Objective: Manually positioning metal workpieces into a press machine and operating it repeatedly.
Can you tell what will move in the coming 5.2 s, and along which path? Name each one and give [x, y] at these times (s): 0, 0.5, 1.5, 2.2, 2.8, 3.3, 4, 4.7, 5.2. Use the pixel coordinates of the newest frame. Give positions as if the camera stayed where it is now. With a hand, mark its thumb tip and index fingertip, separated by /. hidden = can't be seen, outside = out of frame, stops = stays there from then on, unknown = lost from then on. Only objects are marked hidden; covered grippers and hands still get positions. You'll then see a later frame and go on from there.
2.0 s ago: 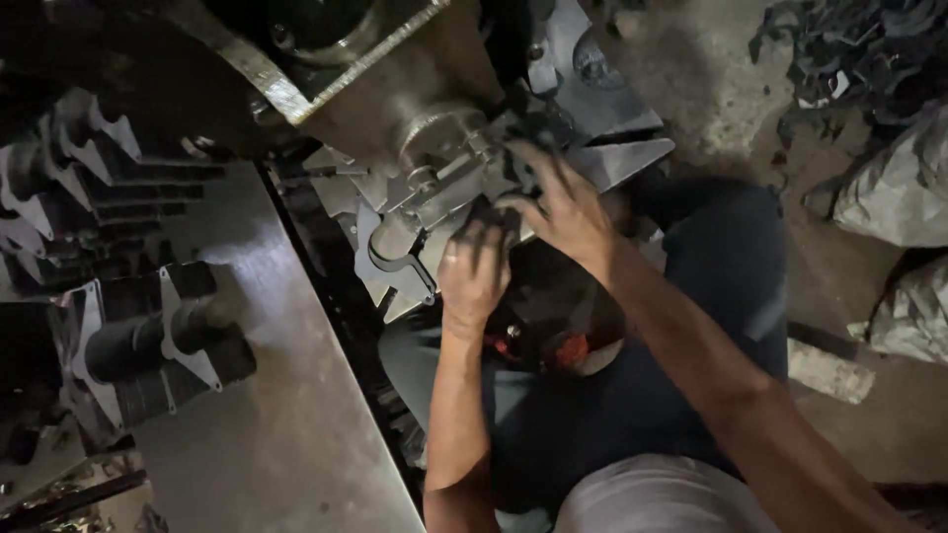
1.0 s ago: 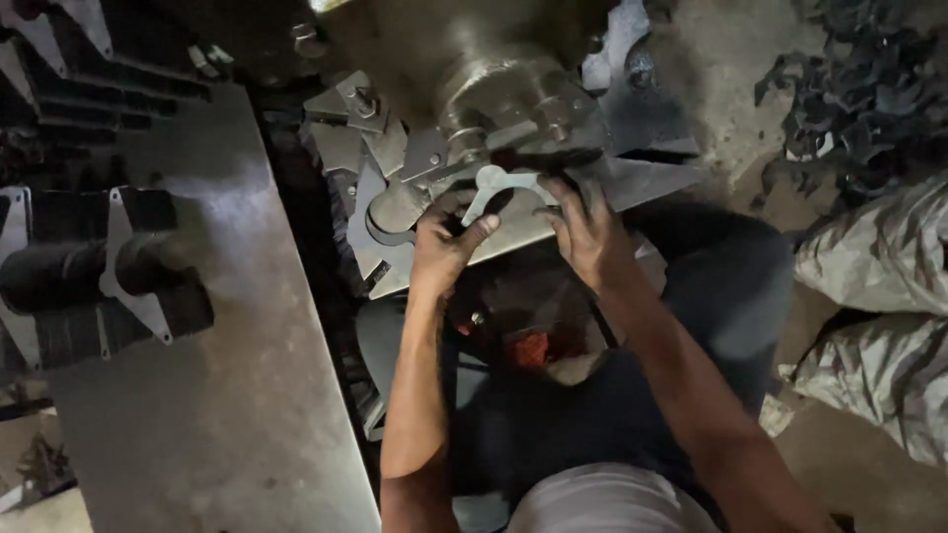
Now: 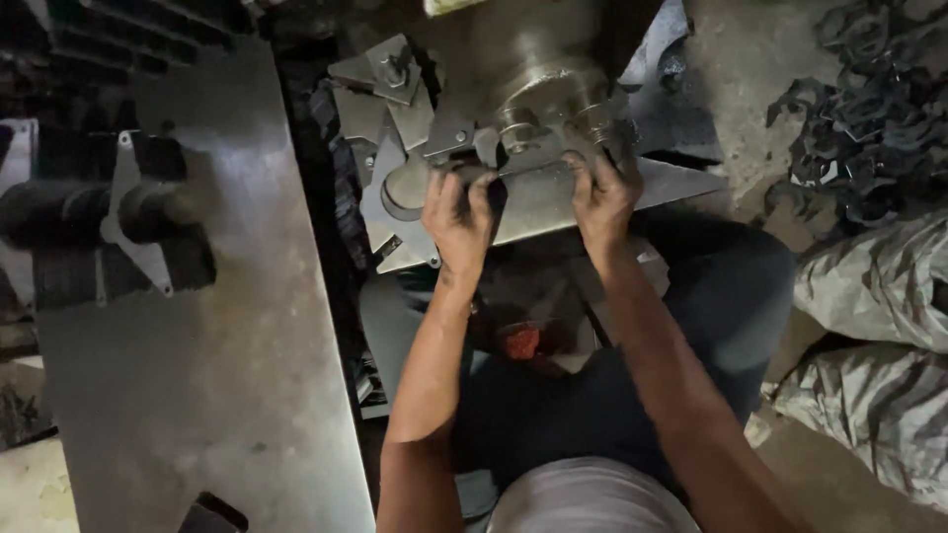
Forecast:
curved metal plate: [541, 142] [515, 120] hidden hidden hidden hidden hidden hidden hidden
curved metal plate: [373, 203] [377, 190] [386, 209] [429, 249] [481, 207] [480, 196] [504, 198] [556, 189] [560, 160]
left hand: [478, 180]/[479, 177] [377, 177]/[338, 177] [377, 207]/[355, 207] [420, 237]/[400, 231] [467, 219]/[451, 206] [480, 243]/[461, 227] [494, 197]/[495, 197] [510, 238]/[510, 224] [536, 188]/[555, 152]
right hand: [571, 153]/[579, 139] [545, 155]/[555, 137] [718, 215]/[722, 213] [563, 301]/[565, 304] [522, 222]/[528, 245] [531, 199]/[559, 219] [599, 228]/[576, 224] [541, 212]/[535, 197] [566, 215]/[582, 190]

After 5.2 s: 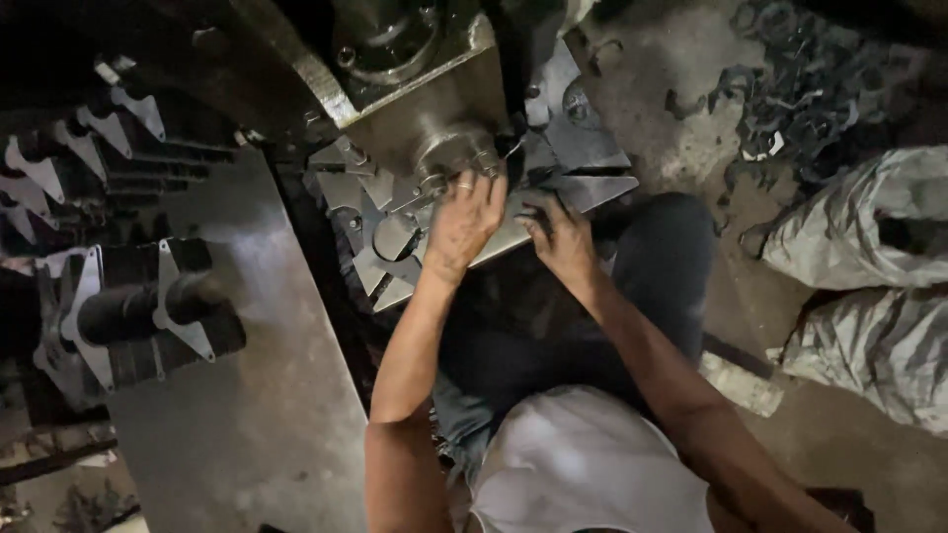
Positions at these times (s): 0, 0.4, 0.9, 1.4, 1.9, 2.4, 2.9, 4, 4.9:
curved metal plate: [501, 170] [461, 181] [486, 175] [479, 178] [599, 106] hidden hidden hidden hidden
curved metal plate: [369, 255] [369, 255] [369, 255] [369, 255] [367, 235] [449, 237] [441, 228] [463, 231] [499, 177]
left hand: [489, 198]/[497, 165] [448, 239]/[427, 226] [444, 227]/[442, 221] [443, 217]/[428, 208] [362, 247]/[348, 262] [446, 240]/[447, 247] [441, 255]/[439, 254] [450, 226]/[452, 220] [486, 246]/[479, 244]
right hand: [520, 215]/[529, 192] [511, 214]/[505, 193] [520, 186]/[517, 182] [507, 191]/[518, 171] [604, 134]/[608, 132] [495, 264]/[500, 284] [487, 235]/[492, 258] [495, 250]/[480, 229] [493, 215]/[481, 190]

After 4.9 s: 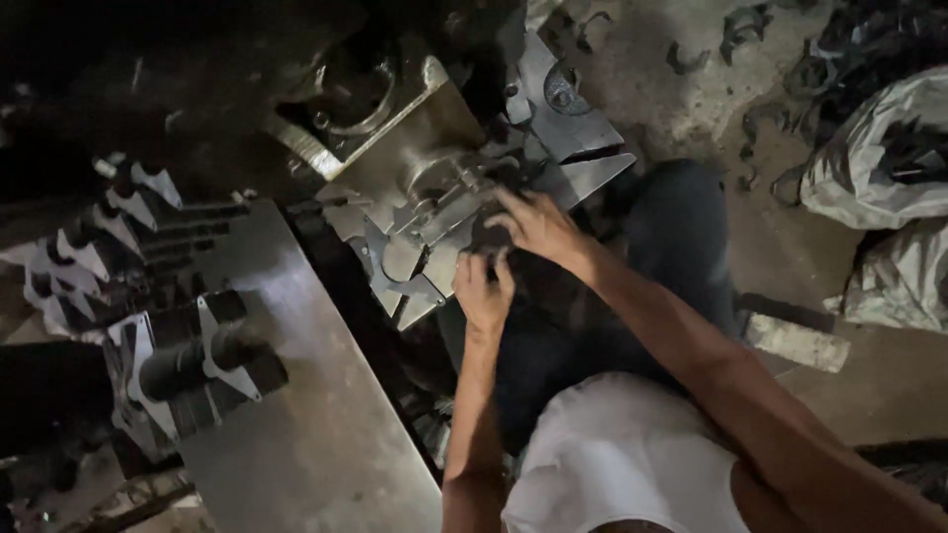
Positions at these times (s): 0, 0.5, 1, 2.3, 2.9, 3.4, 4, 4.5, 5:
curved metal plate: [501, 185] [484, 188] [464, 198] [461, 195] [616, 104] hidden hidden hidden hidden
curved metal plate: [381, 277] [381, 277] [381, 277] [381, 277] [387, 268] [459, 292] [457, 241] [469, 242] [471, 254]
left hand: [500, 254]/[492, 253] [488, 208]/[490, 176] [456, 249]/[446, 244] [431, 245]/[406, 240] [382, 288]/[371, 290] [455, 301]/[441, 304] [469, 274]/[464, 268] [475, 272]/[447, 265] [459, 246]/[461, 245]
right hand: [501, 223]/[486, 200] [517, 222]/[524, 195] [512, 207]/[509, 193] [499, 199]/[512, 172] [636, 123]/[644, 123] [531, 293]/[543, 295] [500, 244]/[511, 259] [551, 203]/[535, 240] [531, 240]/[519, 245]

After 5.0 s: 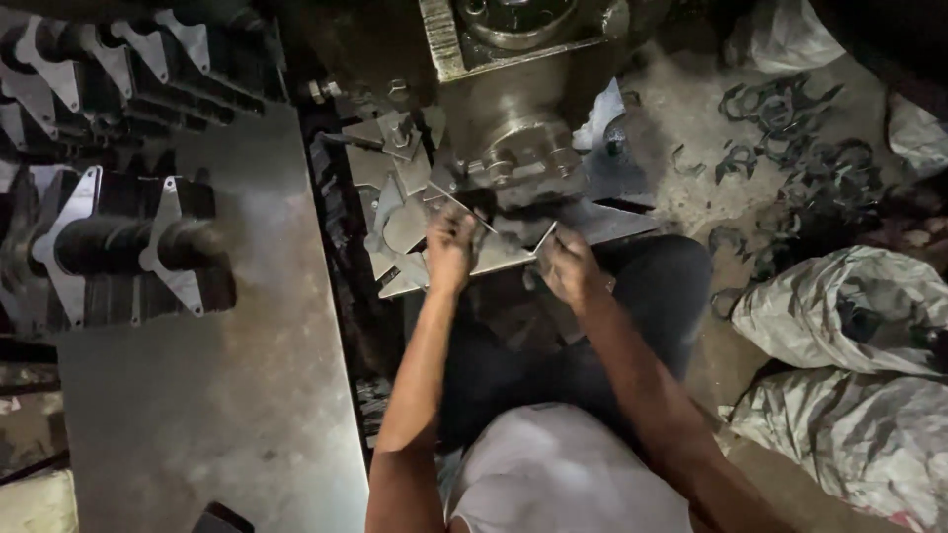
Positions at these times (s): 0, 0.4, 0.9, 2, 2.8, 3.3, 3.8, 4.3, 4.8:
curved metal plate: [489, 227] [532, 210] [553, 196] [502, 190] [514, 175] [650, 154] hidden hidden hidden
curved metal plate: [376, 238] [376, 238] [376, 238] [376, 238] [376, 238] [383, 219] [451, 242] [477, 210] [489, 218]
left hand: [476, 215]/[478, 215] [503, 246]/[509, 236] [507, 249]/[511, 243] [480, 234]/[456, 210] [469, 220]/[454, 202] [383, 228]/[365, 245] [441, 254]/[430, 253] [475, 225]/[466, 227] [479, 251]/[462, 238]
right hand: [551, 236]/[536, 236] [538, 240]/[534, 220] [532, 239]/[530, 218] [538, 223]/[540, 199] [539, 211]/[555, 196] [665, 186]/[657, 177] [526, 277]/[514, 296] [515, 228]/[513, 253] [535, 216]/[522, 222]

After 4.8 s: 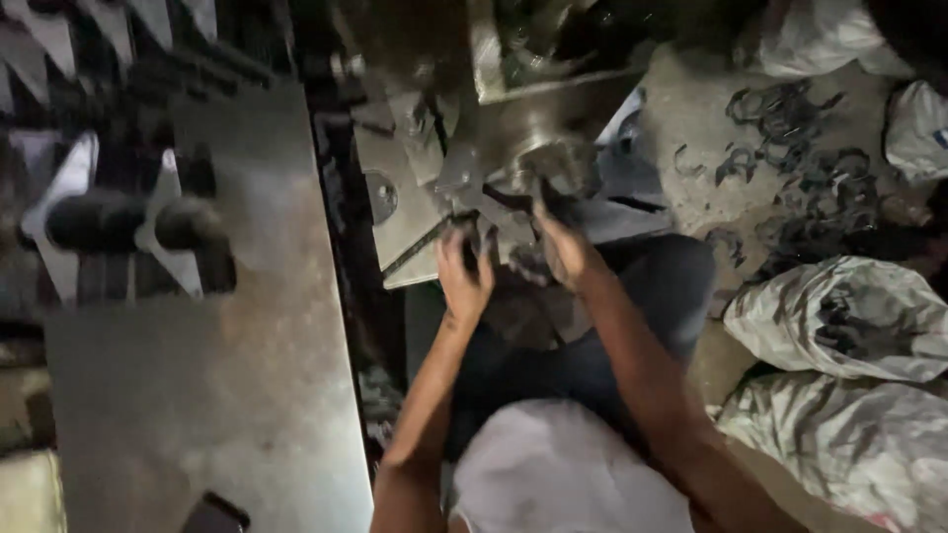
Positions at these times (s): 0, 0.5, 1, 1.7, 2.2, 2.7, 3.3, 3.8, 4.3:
curved metal plate: [496, 212] [495, 216] [538, 201] [564, 191] [521, 179] [534, 180] [625, 159] hidden hidden
left hand: [482, 244]/[465, 230] [466, 203]/[470, 194] [497, 231]/[501, 222] [539, 217]/[561, 191] [501, 230]/[475, 197] [480, 215]/[479, 211] [424, 238]/[412, 226] [366, 279]/[352, 272] [211, 344]/[200, 334]
right hand: [540, 213]/[527, 218] [554, 217]/[536, 196] [533, 242]/[526, 218] [572, 216]/[585, 198] [549, 220]/[553, 194] [561, 206]/[557, 199] [608, 202]/[613, 208] [574, 208]/[588, 216] [256, 318]/[221, 253]

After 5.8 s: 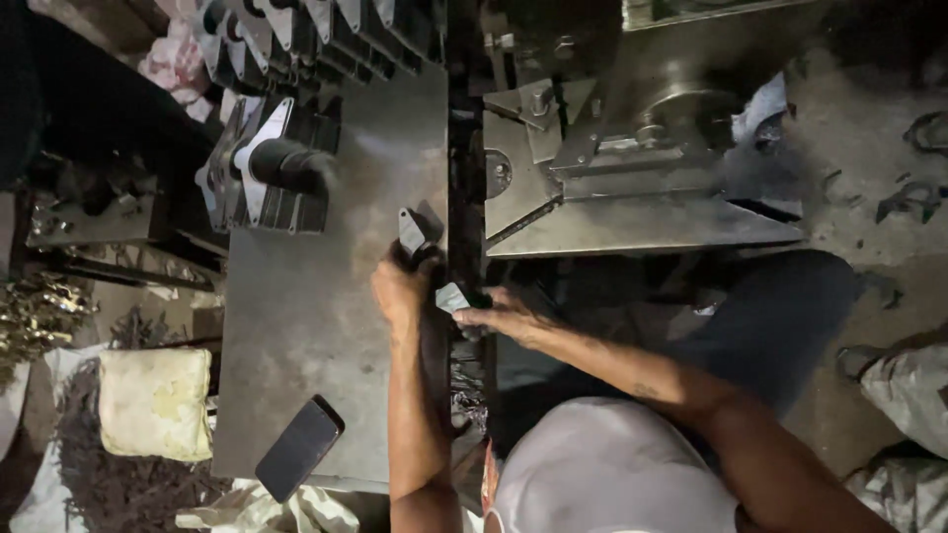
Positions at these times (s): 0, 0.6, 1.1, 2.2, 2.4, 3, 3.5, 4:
stack of metal plates: [427, 264] [523, 220] [532, 194] [500, 206] stops
curved metal plate: hidden hidden hidden [588, 225] [595, 201] [590, 202] [614, 205] [655, 208]
left hand: [433, 256]/[409, 237] [520, 210]/[508, 195] [529, 182]/[517, 159] [580, 216]/[566, 219] [588, 203]/[587, 217] [593, 249]/[579, 227] [600, 222]/[597, 193] [622, 224]/[622, 216]
right hand: [460, 317]/[455, 309] [532, 282]/[529, 279] [544, 261]/[537, 257] [626, 259]/[611, 260] [622, 237]/[619, 255] [623, 234]/[622, 257] [654, 221]/[652, 217] [642, 248]/[633, 233]

